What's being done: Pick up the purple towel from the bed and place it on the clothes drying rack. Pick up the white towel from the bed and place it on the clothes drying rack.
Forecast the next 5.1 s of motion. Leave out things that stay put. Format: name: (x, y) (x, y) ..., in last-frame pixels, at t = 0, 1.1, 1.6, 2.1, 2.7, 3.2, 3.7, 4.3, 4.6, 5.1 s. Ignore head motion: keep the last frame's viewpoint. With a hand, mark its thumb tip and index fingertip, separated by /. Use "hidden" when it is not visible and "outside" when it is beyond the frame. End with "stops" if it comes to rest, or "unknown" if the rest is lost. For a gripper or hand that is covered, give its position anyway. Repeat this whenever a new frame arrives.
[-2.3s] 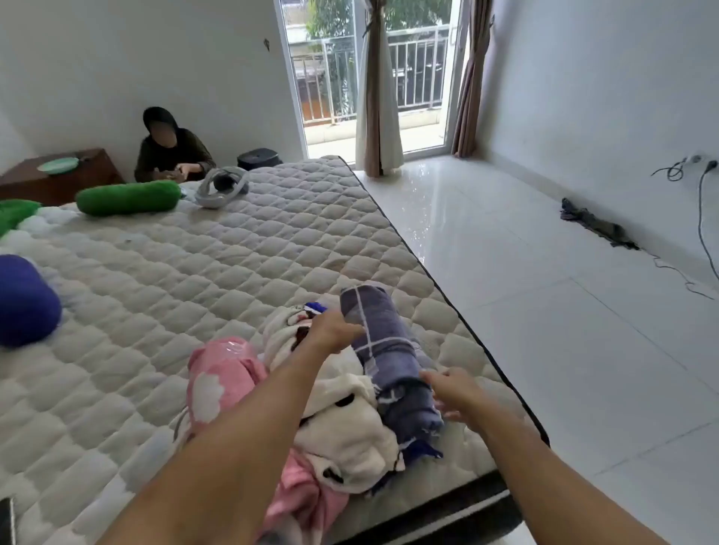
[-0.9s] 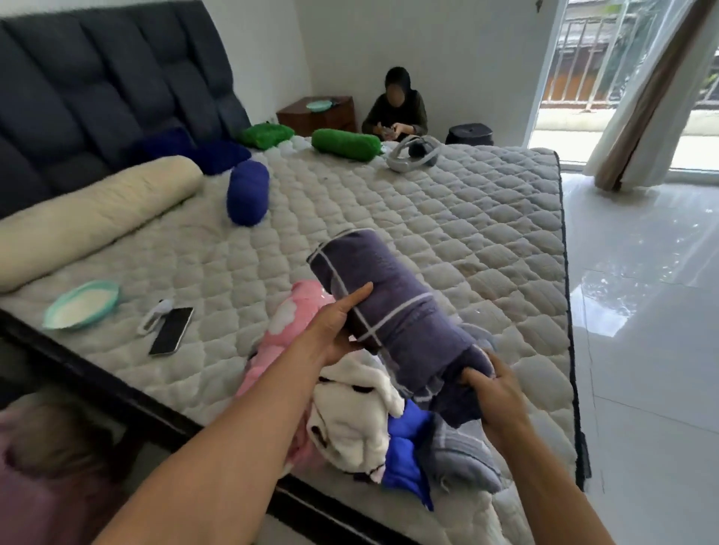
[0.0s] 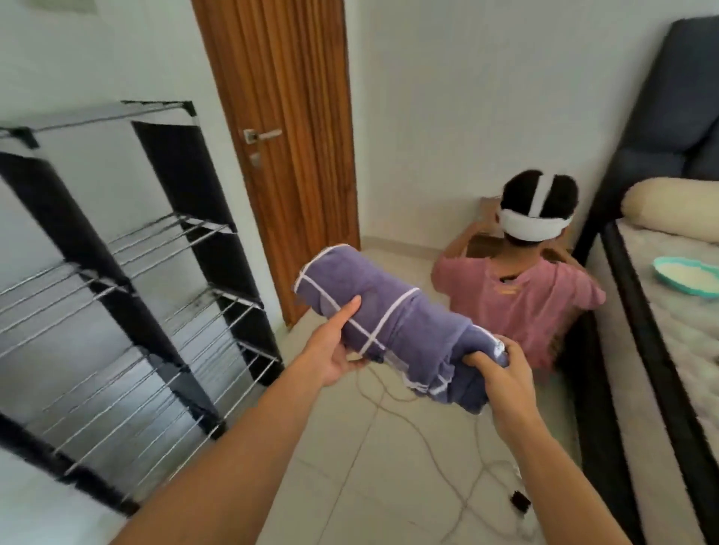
rolled purple towel with white lines: (399, 326) (215, 226) (199, 228) (195, 221) stops
left hand: (363, 299)/(364, 309) (167, 182)/(177, 201) (152, 195)/(151, 215) (229, 189)/(231, 191) (536, 365)/(530, 366) outside outside outside outside outside
right hand: (467, 360)/(476, 347) (221, 213)/(238, 200) (200, 213)/(217, 203) (260, 225)/(273, 228) (569, 440)/(573, 447) outside outside outside outside outside

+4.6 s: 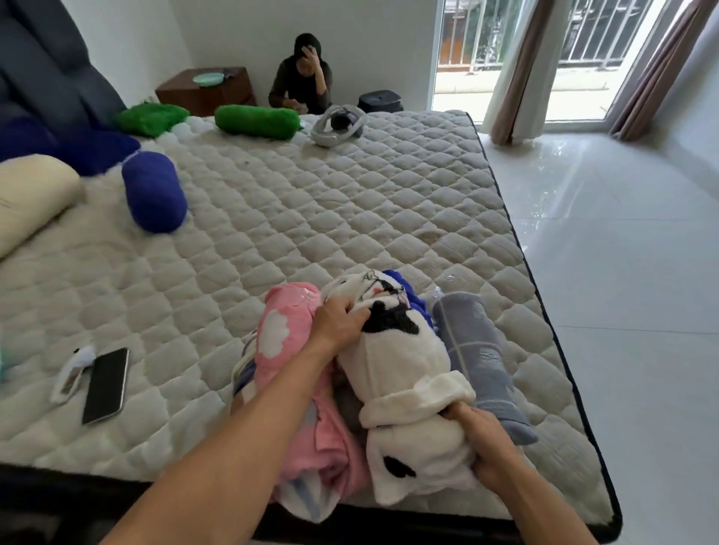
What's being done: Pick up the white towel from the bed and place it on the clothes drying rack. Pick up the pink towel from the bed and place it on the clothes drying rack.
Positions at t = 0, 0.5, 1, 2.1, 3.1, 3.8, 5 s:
rolled white towel with black patches: (402, 382) (425, 533) hidden hidden hidden hidden hidden
left hand: (366, 310)/(358, 320) (327, 506)/(324, 524) unknown
right hand: (440, 413)/(431, 415) (503, 521)/(504, 530) unknown

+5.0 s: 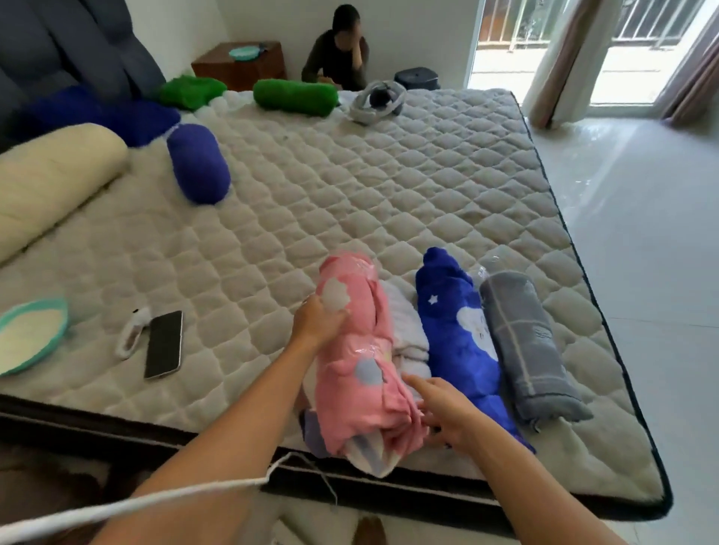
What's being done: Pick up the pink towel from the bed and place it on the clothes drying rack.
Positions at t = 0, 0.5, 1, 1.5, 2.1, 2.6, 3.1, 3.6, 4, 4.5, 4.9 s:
rolled pink towel: (359, 360) (356, 360) (339, 341) outside hidden hidden hidden hidden hidden hidden hidden
left hand: (350, 309)/(325, 306) (352, 305)/(330, 308) (310, 302)/(293, 312) outside unknown
right hand: (402, 377)/(407, 397) (367, 373)/(382, 385) (390, 353)/(393, 379) (370, 541)/(355, 523) unknown

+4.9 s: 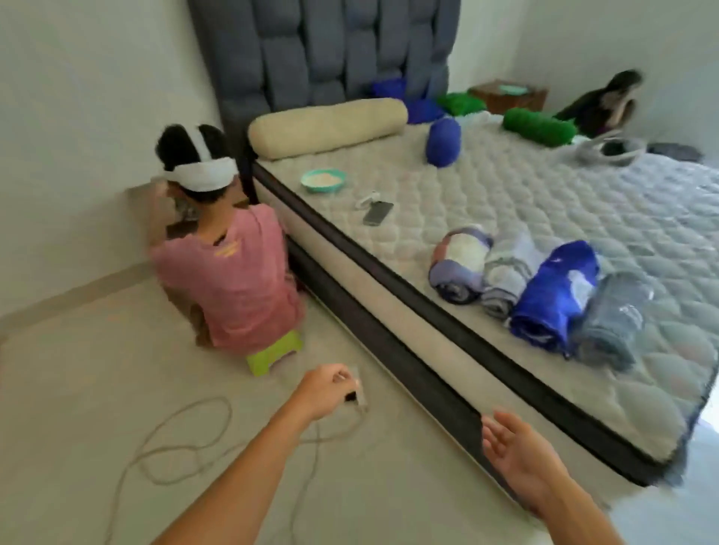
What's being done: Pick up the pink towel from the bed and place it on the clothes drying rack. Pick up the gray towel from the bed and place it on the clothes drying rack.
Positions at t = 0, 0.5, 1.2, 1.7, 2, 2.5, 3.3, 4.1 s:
rolled gray plaid towel: (612, 318) (612, 318) (620, 316) (633, 319) (635, 321) (638, 299) (390, 301) hidden
left hand: (356, 387)/(354, 391) (547, 299)/(544, 303) (635, 280)/(625, 273) (632, 272)/(618, 267) (634, 266)/(615, 265) (630, 231)/(612, 238) (314, 284)/(311, 285) unknown
right hand: (493, 414)/(485, 412) (624, 350)/(610, 353) (635, 336)/(627, 346) (658, 338)/(689, 358) (662, 342)/(675, 360) (681, 334)/(685, 342) (453, 286)/(450, 283) outside

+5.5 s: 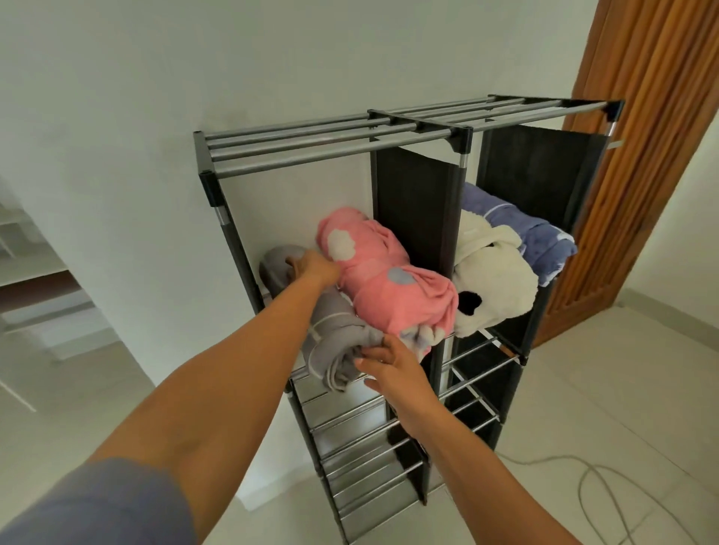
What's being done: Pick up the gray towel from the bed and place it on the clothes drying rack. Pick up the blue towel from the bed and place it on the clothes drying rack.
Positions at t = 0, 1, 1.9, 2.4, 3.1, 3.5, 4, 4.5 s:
rolled gray plaid towel: (320, 320) hidden hidden hidden hidden hidden (380, 345) (380, 345)
rolled blue towel with cloud: hidden hidden hidden hidden hidden hidden outside (655, 471)

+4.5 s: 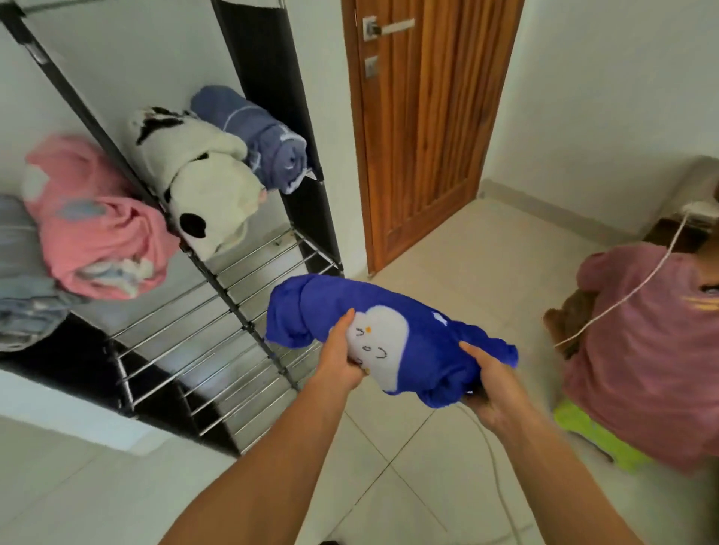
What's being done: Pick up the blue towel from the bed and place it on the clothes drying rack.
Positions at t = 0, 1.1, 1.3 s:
rolled blue towel with cloud: (384, 337) (311, 261) (313, 258)
left hand: (362, 309)/(361, 318) (305, 254)/(285, 243) (305, 262)/(285, 242)
right hand: (458, 347)/(454, 341) (323, 275)/(329, 275) (330, 280)/(337, 282)

